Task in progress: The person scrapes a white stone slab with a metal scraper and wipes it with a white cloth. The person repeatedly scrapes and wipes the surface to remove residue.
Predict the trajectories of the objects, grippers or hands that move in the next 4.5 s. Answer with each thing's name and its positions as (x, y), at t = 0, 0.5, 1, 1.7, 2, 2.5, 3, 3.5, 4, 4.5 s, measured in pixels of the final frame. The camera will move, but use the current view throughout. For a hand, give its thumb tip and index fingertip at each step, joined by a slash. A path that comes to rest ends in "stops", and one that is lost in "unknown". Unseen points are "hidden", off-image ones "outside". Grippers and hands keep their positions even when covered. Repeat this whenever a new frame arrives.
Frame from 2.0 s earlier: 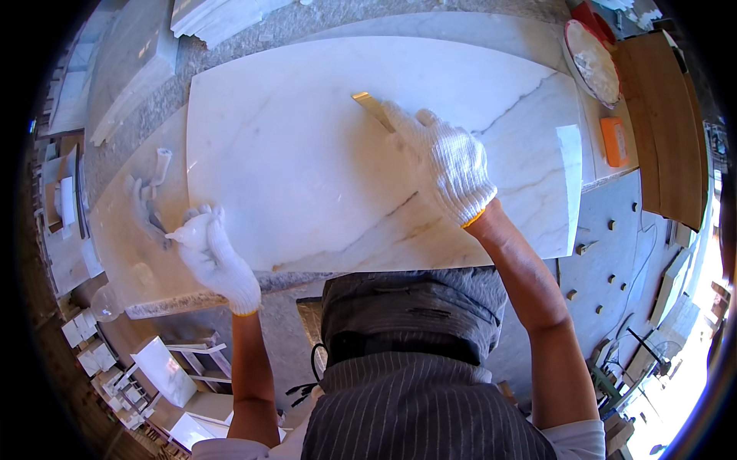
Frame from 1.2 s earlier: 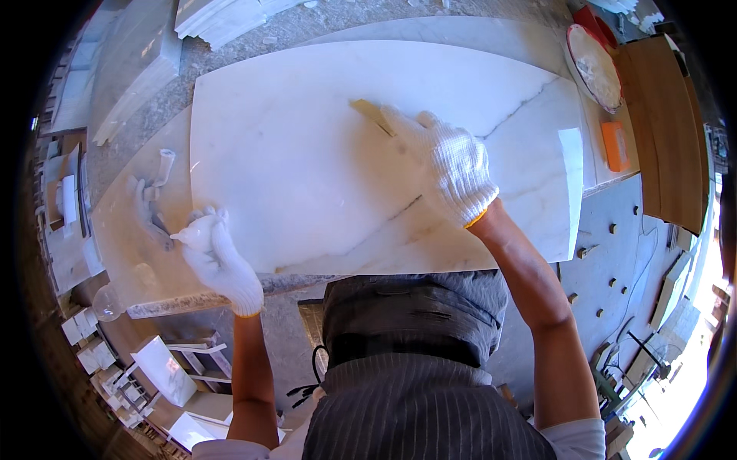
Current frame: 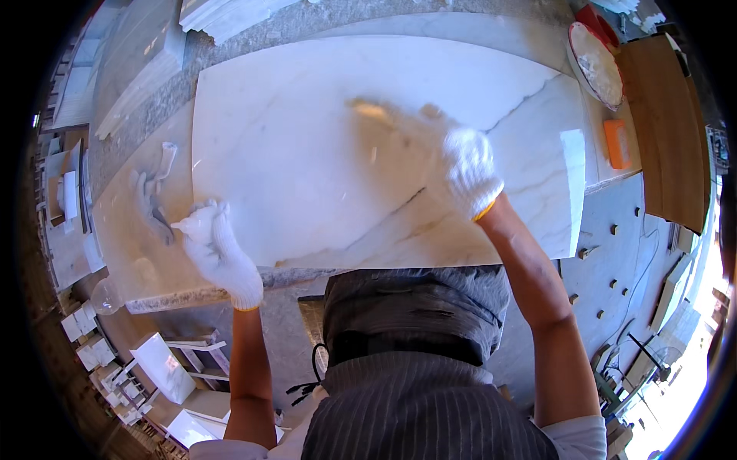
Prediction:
flat metal scraper blade: (374, 113) (368, 123) (301, 157) (298, 165) (295, 164) (296, 174) (291, 179) (320, 153) (352, 170) (370, 180)
small white squeeze bottle: (195, 225) (197, 226) (202, 227) (205, 224) (203, 221) (208, 226) (216, 225) (218, 219) (215, 220) (196, 217)
right hand: (402, 143)/(386, 111) (402, 150)/(387, 107) (338, 179)/(324, 146) (348, 171)/(310, 151) (341, 169)/(303, 149) (336, 169)/(297, 154) (327, 177)/(298, 160) (354, 171)/(329, 137) (382, 177)/(382, 169) (396, 205)/(401, 175)

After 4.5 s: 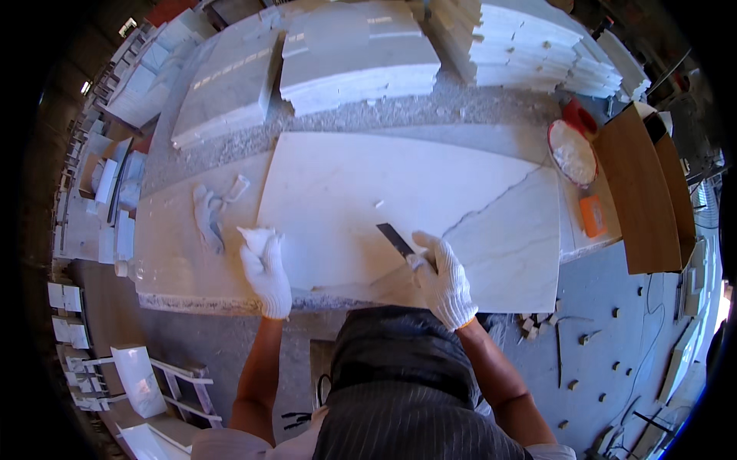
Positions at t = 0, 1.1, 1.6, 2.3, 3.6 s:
flat metal scraper blade: (396, 240) (380, 235) (374, 233) (364, 225) (347, 222)
right hand: (412, 260)/(418, 240) (390, 266)/(385, 231) (383, 262)/(381, 230) (373, 259)/(372, 227) (359, 257)/(356, 227)

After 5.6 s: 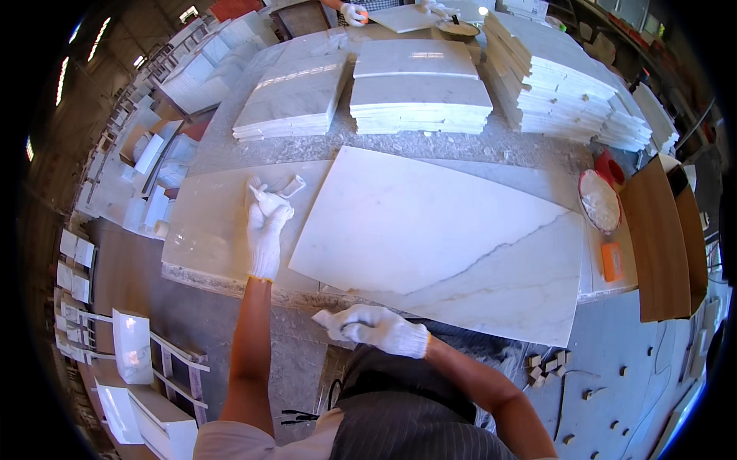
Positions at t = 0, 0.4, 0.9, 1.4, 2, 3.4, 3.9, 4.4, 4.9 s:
flat metal scraper blade: (325, 319) (491, 265) (489, 271) (499, 272) (520, 302) (400, 259) (399, 259) (406, 251) (416, 294)
small white squeeze bottle: (269, 204) (271, 171) (272, 176) stops
left hand: (285, 209)/(275, 192) (281, 176)/(271, 173) (281, 182)/(265, 171) (336, 225)/(327, 197) (416, 402)/(442, 381) (350, 279)/(353, 262) stops
right hand: (351, 326)/(341, 323) (490, 281)/(484, 276) (491, 284)/(488, 280) (494, 287)/(494, 279) (504, 329)/(502, 321) (428, 273)/(413, 253) (430, 273)/(414, 256) (435, 269)/(416, 248) (454, 308)/(432, 289)

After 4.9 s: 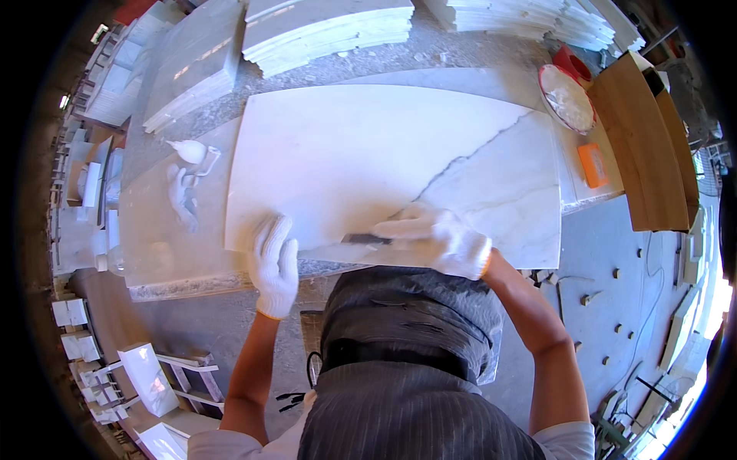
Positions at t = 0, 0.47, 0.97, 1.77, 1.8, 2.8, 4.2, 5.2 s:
flat metal scraper blade: (366, 239) (440, 175) (419, 177) (336, 194) (336, 192) (356, 193) (343, 247) (364, 240)
flat metal scraper blade: hidden hidden hidden hidden hidden hidden (358, 210) (370, 220)
left hand: (289, 242)/(284, 221) (379, 316)/(388, 299) (412, 236)/(403, 207) (339, 216)/(338, 210) (335, 215)/(332, 210) (349, 217)/(338, 204) (335, 255)/(335, 249) (358, 262)/(354, 258)
right hand: (416, 246)/(384, 230) (453, 209)/(445, 187) (427, 219)/(429, 187) (524, 164)/(545, 142) (531, 154)/(553, 133) (576, 89)/(576, 83) (383, 226)/(372, 201) (398, 246)/(378, 222)

